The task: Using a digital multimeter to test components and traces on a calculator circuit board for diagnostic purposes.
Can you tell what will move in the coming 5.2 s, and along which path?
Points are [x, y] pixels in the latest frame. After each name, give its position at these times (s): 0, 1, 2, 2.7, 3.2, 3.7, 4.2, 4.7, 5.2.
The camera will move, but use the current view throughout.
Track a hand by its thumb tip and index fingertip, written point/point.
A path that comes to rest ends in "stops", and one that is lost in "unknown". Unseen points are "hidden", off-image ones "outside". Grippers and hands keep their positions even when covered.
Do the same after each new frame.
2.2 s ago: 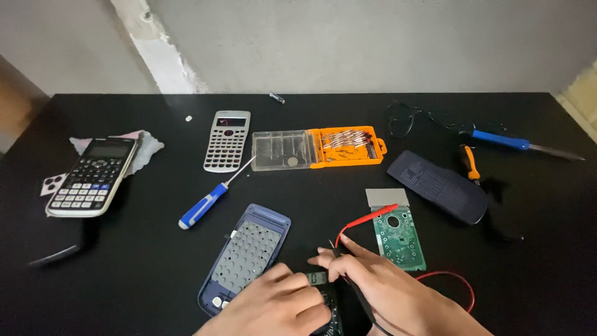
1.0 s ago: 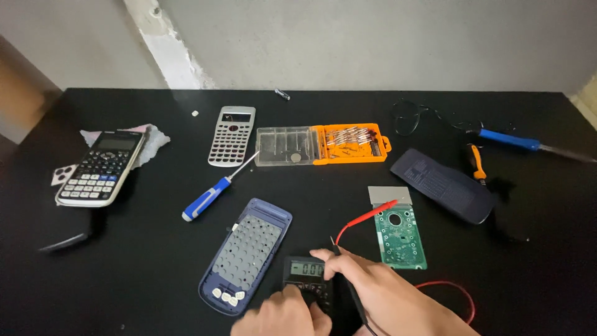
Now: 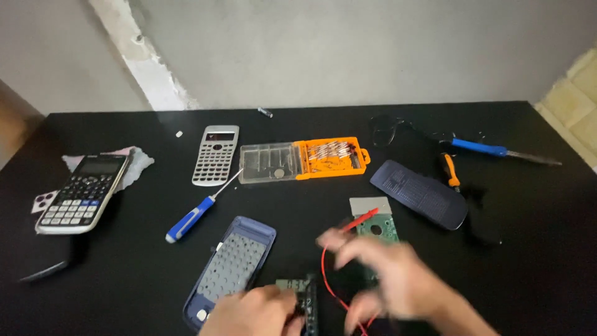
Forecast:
red multimeter probe: [361, 219] [314, 190] [324, 201] stops
black multimeter probe: [354, 254] [387, 198] [381, 219] stops
left hand: [301, 314]/[286, 315] [315, 192]/[322, 188] [325, 205]/[329, 203] stops
right hand: [349, 311]/[342, 266] [406, 176]/[357, 187] [351, 205]/[369, 230] [351, 206]/[363, 231] stops

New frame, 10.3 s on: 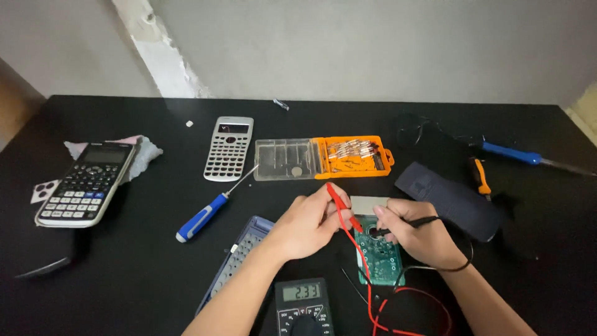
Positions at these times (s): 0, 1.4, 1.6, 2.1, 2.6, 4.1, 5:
black multimeter probe: [406, 225] [409, 221] [423, 218] [395, 214] stops
left hand: [347, 212]/[346, 208] [352, 219]/[349, 209] [353, 220]/[349, 209] [351, 221]/[348, 210] stops
right hand: [377, 210]/[383, 235] [388, 201]/[385, 224] [398, 214]/[394, 216] [380, 231]/[373, 227] [382, 234]/[373, 226] stops

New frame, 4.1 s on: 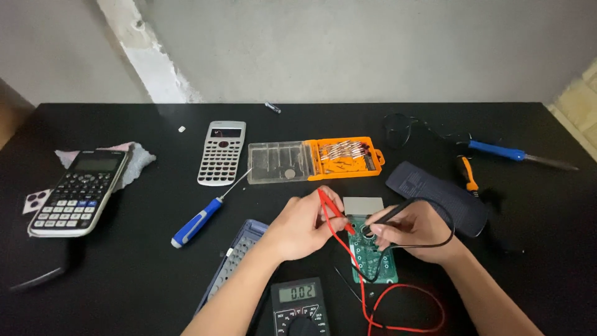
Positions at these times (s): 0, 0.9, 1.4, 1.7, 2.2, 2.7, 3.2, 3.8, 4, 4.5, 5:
red multimeter probe: [336, 211] [337, 209] [337, 208] [338, 231] [345, 236] [345, 237] [345, 236] [344, 237] [343, 234] [338, 228] [251, 207]
black multimeter probe: [389, 216] [389, 215] [401, 207] [408, 218] [403, 223] [402, 223] [402, 221] [402, 222] [400, 220] [392, 196] [292, 193]
green calculator circuit board: [372, 247] [372, 247] [372, 247] [372, 247] [372, 247] [372, 247] [372, 247] [372, 247] [372, 247] [372, 247] [306, 244]
left hand: [343, 221]/[340, 211] [343, 222]/[339, 211] [345, 223]/[339, 215] [352, 240]/[347, 230] [358, 246]/[366, 240] [360, 244]/[365, 239] [360, 243]/[363, 238] [359, 244]/[363, 238] [358, 245]/[361, 237] [351, 237]/[356, 231] [240, 224]/[264, 209]
right hand: [376, 229]/[368, 220] [376, 231]/[367, 224] [385, 225]/[377, 217] [388, 231]/[391, 226] [386, 234]/[389, 229] [386, 233]/[388, 227] [386, 234]/[388, 228] [384, 235]/[385, 227] [382, 235]/[384, 229] [369, 198]/[364, 194] [293, 200]/[281, 189]

